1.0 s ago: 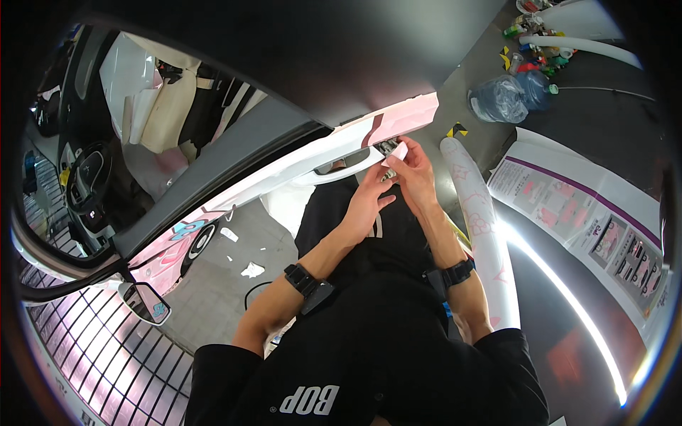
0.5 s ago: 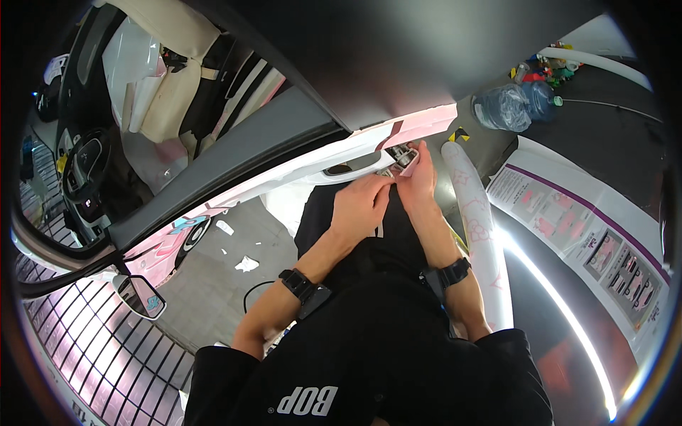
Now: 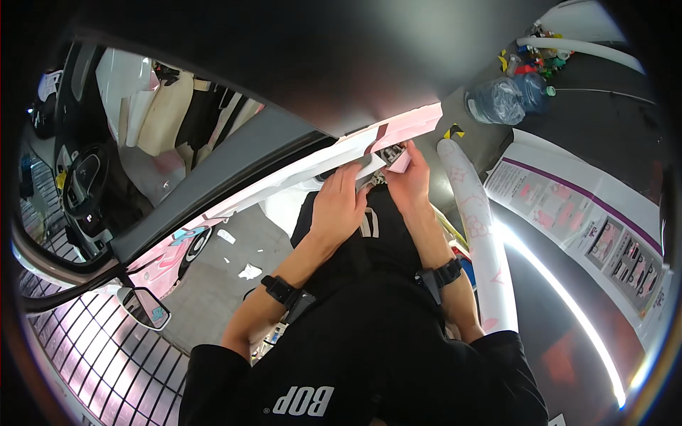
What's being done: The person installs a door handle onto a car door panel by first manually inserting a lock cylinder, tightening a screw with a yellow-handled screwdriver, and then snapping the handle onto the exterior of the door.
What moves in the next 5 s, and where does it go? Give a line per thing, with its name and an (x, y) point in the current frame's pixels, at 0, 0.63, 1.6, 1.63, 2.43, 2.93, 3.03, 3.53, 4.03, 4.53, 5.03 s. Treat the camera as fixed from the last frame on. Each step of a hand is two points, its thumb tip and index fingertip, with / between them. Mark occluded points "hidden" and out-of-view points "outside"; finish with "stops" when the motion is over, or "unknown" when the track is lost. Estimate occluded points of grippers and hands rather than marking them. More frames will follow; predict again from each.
left hand: (366, 189)/(363, 165) (377, 184)/(363, 169) (373, 184)/(365, 166) (373, 183)/(364, 166) (372, 179)/(370, 162) (369, 179)/(368, 162) (374, 188)/(373, 176) (386, 160)/(392, 154) (399, 157)/(398, 148) (403, 152)/(398, 143) (408, 164)/(403, 146)
right hand: (411, 142)/(399, 136) (412, 143)/(403, 137) (403, 158)/(402, 145) (402, 157)/(402, 144) (412, 156)/(392, 145) (407, 157)/(398, 139) (403, 157)/(397, 141) (403, 165)/(404, 147) (412, 169)/(412, 148) (412, 174)/(407, 147) (415, 164)/(411, 146)

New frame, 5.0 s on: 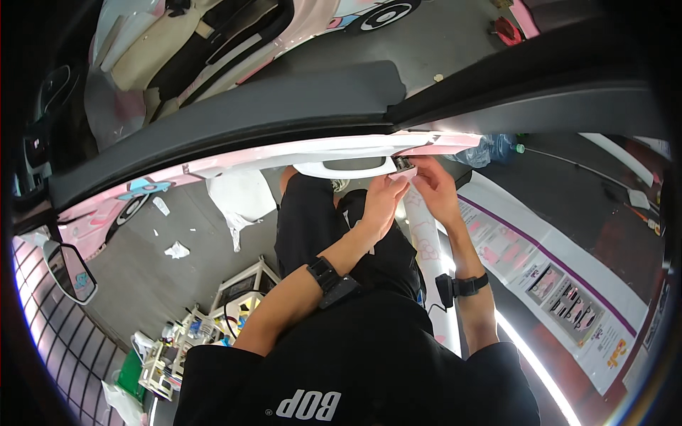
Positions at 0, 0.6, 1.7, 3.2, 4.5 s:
pink-capped lock cylinder: (403, 171) (405, 175) (406, 167) (392, 165) (386, 171)
left hand: (404, 177)/(401, 159) (407, 182)/(407, 167) (404, 171)/(406, 158) (395, 175)/(394, 160) (370, 187)/(389, 165)
right hand: (410, 179)/(411, 162) (418, 167)/(416, 160) (412, 176)/(416, 158) (391, 174)/(389, 155) (403, 158)/(389, 162)

